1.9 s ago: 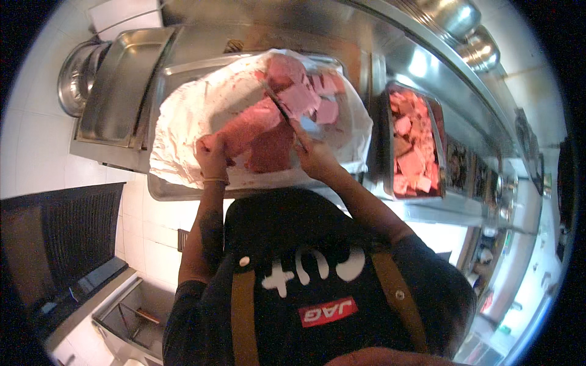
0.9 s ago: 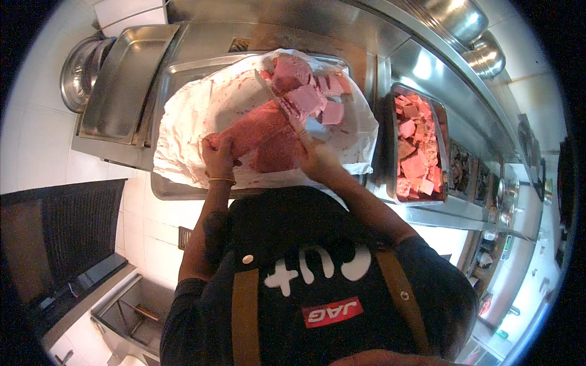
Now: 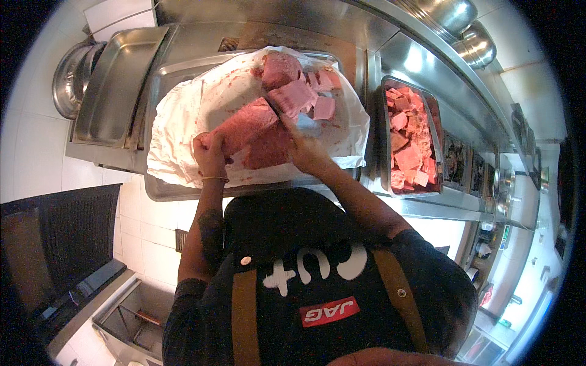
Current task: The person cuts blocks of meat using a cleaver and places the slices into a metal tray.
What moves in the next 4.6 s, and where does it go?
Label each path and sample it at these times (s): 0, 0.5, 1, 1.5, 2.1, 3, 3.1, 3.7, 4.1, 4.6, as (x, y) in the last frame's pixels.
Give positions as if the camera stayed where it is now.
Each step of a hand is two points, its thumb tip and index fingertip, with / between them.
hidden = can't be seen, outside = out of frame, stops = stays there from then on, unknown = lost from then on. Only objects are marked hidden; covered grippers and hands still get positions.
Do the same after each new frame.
steel cleaver: (277, 110) (278, 54) (286, 83) (281, 97) (280, 99) (279, 99) (280, 101) (276, 97) (277, 99) (278, 107)
long block of pink meat: (240, 126) (248, 122) (255, 119) (255, 120) (254, 124) (255, 122) stops
left hand: (220, 132)/(211, 135) (232, 128)/(222, 132) (230, 124)/(223, 131) (232, 125)/(223, 129) (230, 129)/(222, 132) (233, 123)/(224, 126) (231, 121)/(222, 125) (232, 128)/(224, 131) (234, 124)/(227, 126) (236, 122)/(227, 126)
right hand: (293, 138)/(292, 113) (300, 120)/(297, 85) (299, 125)/(299, 94) (302, 135)/(300, 110) (299, 130)/(296, 105) (297, 133)/(293, 107) (297, 131)/(294, 105) (297, 131)/(294, 105) (298, 139)/(295, 112) (298, 136)/(295, 109)

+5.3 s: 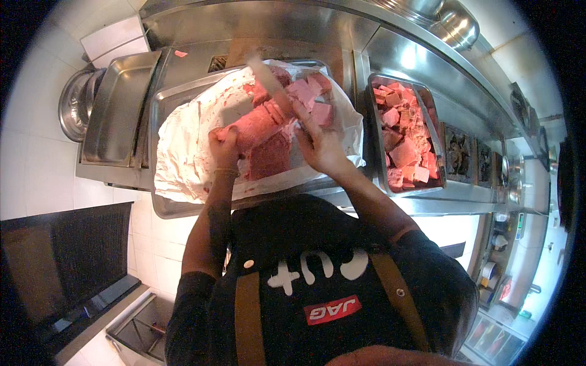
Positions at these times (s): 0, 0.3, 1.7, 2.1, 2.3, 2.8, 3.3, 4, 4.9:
steel cleaver: (275, 89) (271, 98) (279, 107) (361, 138) (420, 174) (427, 204) (429, 163) (367, 140) (284, 67)
long block of pink meat: (250, 129) (254, 125) (260, 127) (260, 127) (260, 127) (260, 127) (260, 127) (263, 128) (255, 137)
left hand: (235, 129)/(228, 130) (241, 124)/(237, 122) (228, 47)/(228, 43) (296, 78)/(292, 77) (391, 95)/(389, 94) (420, 86)/(417, 101) (413, 97)/(413, 105) (236, 123)/(237, 121) (236, 140)/(238, 142)
right hand: (297, 131)/(295, 103) (293, 140)/(293, 115) (280, 148)/(294, 119) (352, 181)/(367, 161) (401, 212)/(412, 200) (412, 232)/(415, 224) (423, 192)/(420, 186) (372, 183)/(374, 172) (309, 130)/(311, 94)

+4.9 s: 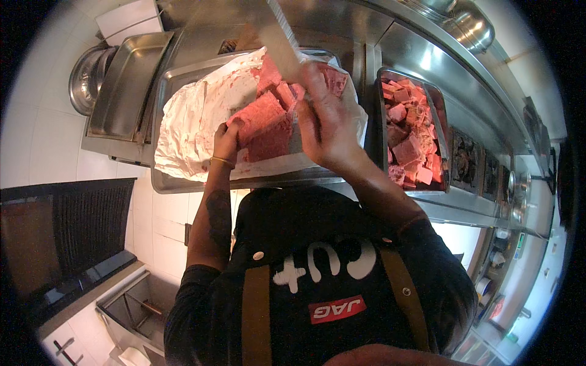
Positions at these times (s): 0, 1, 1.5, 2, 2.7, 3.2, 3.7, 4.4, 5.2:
steel cleaver: (282, 44) (301, 26) (271, 34) (263, 57) (267, 75) (273, 99) (280, 46) (262, 71) (269, 96)
long block of pink meat: (255, 117) (257, 120) (255, 122) (258, 119) (258, 119) (259, 121) (267, 114) (264, 115) (262, 118)
left hand: (237, 119)/(240, 122) (239, 122)/(242, 127) (243, 125)/(241, 130) (261, 138)/(239, 119) (262, 137)/(242, 120) (263, 138)/(242, 121) (273, 131)/(249, 117) (271, 132)/(249, 117) (267, 136)/(247, 120)
right hand: (303, 110)/(307, 71) (299, 79)/(303, 33) (287, 88)/(287, 43) (297, 114)/(294, 80) (292, 122)/(292, 93) (294, 122)/(294, 94) (297, 109)/(296, 78) (296, 107)/(288, 77) (290, 127)/(286, 100)

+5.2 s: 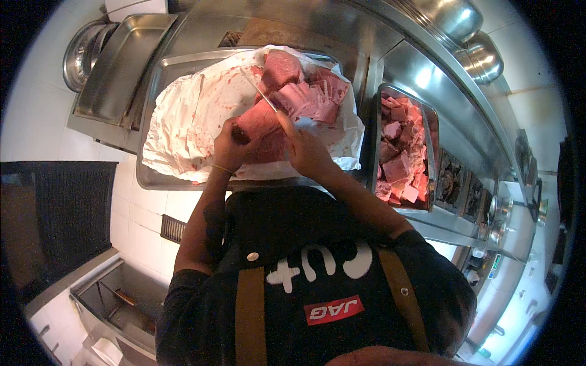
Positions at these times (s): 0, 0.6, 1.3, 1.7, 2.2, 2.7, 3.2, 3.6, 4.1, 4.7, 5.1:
steel cleaver: (267, 101) (261, 86) (306, 42) (295, 36) (350, 31) (326, 34) (347, 24) (273, 42) (272, 43) (344, 35) (262, 44)
right hand: (285, 135)/(283, 107) (288, 126)/(287, 97) (294, 103)/(312, 56) (295, 101)/(303, 58) (295, 95)/(308, 32) (298, 94)/(311, 42) (293, 106)/(297, 63) (288, 105)/(293, 63) (283, 113)/(293, 66) (285, 116)/(293, 77) (280, 109)/(284, 62)

